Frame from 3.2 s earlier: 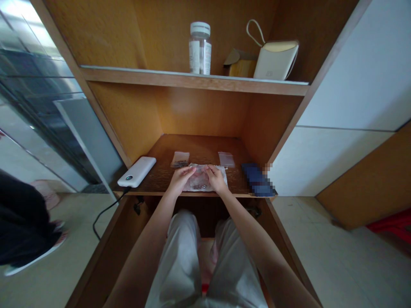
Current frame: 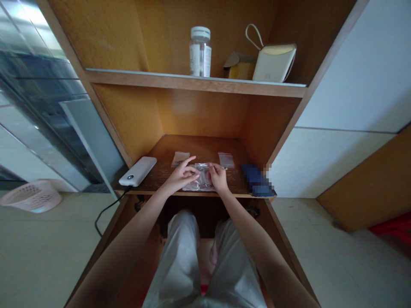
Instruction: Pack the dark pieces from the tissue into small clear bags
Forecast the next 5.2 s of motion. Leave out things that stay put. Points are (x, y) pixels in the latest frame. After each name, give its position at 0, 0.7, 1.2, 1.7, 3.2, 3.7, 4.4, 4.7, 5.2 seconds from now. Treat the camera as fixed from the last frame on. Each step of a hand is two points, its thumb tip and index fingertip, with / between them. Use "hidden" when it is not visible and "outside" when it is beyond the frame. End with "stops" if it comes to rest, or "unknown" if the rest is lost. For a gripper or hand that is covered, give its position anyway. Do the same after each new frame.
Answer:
small clear zip bag: (202, 175) (181, 149) (183, 157) stops
small clear zip bag: (226, 160) (226, 160) (226, 160) (226, 160) (226, 160) (226, 160) (226, 160) (224, 157) (225, 146)
left hand: (199, 176)/(199, 161) (181, 148)/(177, 142) (188, 154)/(185, 151) (186, 159)/(183, 155) (195, 166)/(196, 169) (193, 167)/(195, 169) (190, 165)/(191, 167) stops
right hand: (210, 164)/(207, 171) (203, 168)/(201, 172) (202, 171)/(199, 173) (203, 172)/(199, 174) (201, 172)/(198, 175) (201, 172)/(200, 177) (218, 161)/(226, 155) (221, 161)/(226, 156) (228, 151)/(226, 152)

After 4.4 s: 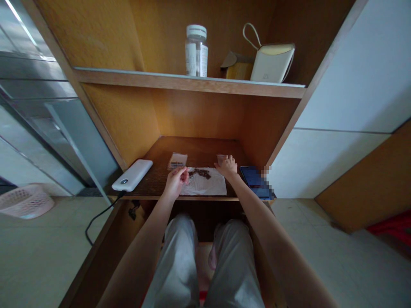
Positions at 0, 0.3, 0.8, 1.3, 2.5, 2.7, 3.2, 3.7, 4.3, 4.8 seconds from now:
small clear zip bag: (222, 159) (222, 159) (224, 148) (203, 169) (201, 174) (202, 174) (206, 174) (212, 173) (202, 175) (198, 172)
left hand: (187, 169)/(188, 171) (187, 169)/(188, 171) (187, 169)/(189, 170) (189, 169)/(188, 170) (204, 167)/(203, 167) (202, 169)/(204, 170) (205, 173)/(204, 176) (210, 173)/(207, 178) (199, 164)/(198, 168) (201, 182)/(201, 163)
right hand: (216, 164)/(225, 157) (219, 163)/(224, 157) (226, 153)/(225, 154) (205, 172)/(206, 175) (205, 171)/(201, 166) (204, 170)/(202, 170) (206, 173)/(203, 174) (213, 170)/(211, 172) (205, 172)/(201, 169) (200, 174)/(201, 170)

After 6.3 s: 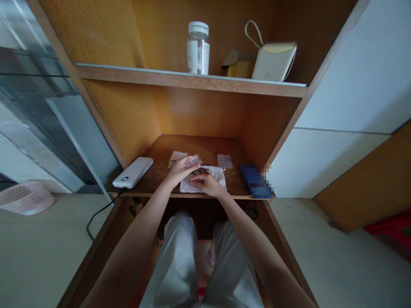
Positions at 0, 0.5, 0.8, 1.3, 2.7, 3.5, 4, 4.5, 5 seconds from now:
small clear zip bag: (193, 162) (191, 171) (187, 170) (189, 174) stops
left hand: (200, 165)/(198, 158) (198, 174)/(197, 166) (193, 174)/(193, 166) (196, 178)/(198, 169) (195, 175)/(198, 169) stops
right hand: (192, 184)/(188, 183) (191, 184)/(187, 183) (193, 179)/(189, 179) (211, 172)/(208, 174) (209, 175)/(208, 174) (196, 166)/(195, 169) (208, 174)/(206, 175) (195, 167)/(194, 169) (206, 174)/(204, 175)

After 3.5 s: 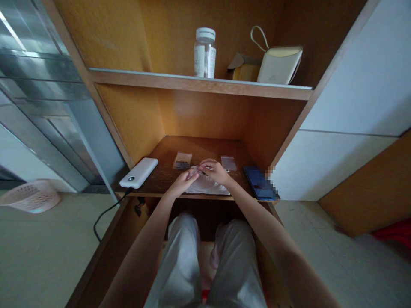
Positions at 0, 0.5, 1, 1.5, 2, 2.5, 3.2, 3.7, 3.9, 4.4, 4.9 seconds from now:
right hand: (200, 167)/(199, 170) (213, 175)/(210, 176) (200, 168)/(199, 170) (210, 175)/(208, 176) (200, 168)/(200, 169) (207, 173)/(206, 174) (204, 162)/(204, 163) (207, 159)/(206, 162) (207, 160)/(205, 162) (210, 159)/(208, 160) (197, 174)/(197, 173)

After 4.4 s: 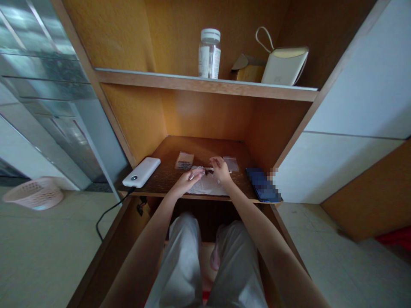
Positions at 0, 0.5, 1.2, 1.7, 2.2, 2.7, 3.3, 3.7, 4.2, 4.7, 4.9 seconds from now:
small clear zip bag: (197, 173) (198, 173) (203, 170) (202, 172) (203, 174) (202, 178) (202, 186) stops
left hand: (202, 175)/(205, 171) (203, 179)/(204, 169) (202, 177)/(201, 169) (201, 175)/(199, 176) (203, 178)/(199, 178) (200, 174)/(200, 175) stops
right hand: (212, 160)/(210, 160) (200, 175)/(200, 174) (208, 168)/(211, 163) (206, 171)/(206, 173) (205, 174)/(205, 175) (204, 176)/(203, 176) (203, 176)/(202, 178) (205, 174)/(203, 177) (205, 174)/(205, 177) (207, 172)/(204, 175) (208, 171)/(205, 176)

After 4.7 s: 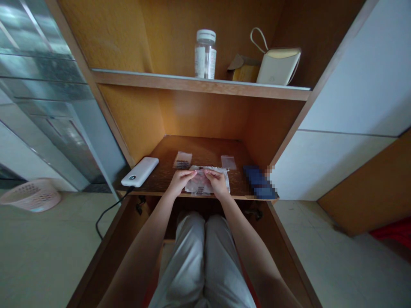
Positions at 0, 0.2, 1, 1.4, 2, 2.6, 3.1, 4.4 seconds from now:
small clear zip bag: (200, 182) (200, 182) (202, 188) (202, 189) (201, 189) (203, 186) (203, 184) (206, 175)
left hand: (198, 172)/(200, 175) (198, 171)/(200, 176) (199, 177)/(199, 178) (199, 178)/(198, 178) (199, 177)/(199, 179) (199, 175)/(199, 177) (198, 173)/(198, 179) (204, 179)/(205, 176)
right hand: (205, 171)/(202, 174) (205, 170)/(203, 174) (201, 175)/(201, 178) (200, 176)/(200, 178) (200, 175)/(200, 177) (204, 171)/(202, 175) (207, 170)/(206, 172) (215, 166)/(212, 170)

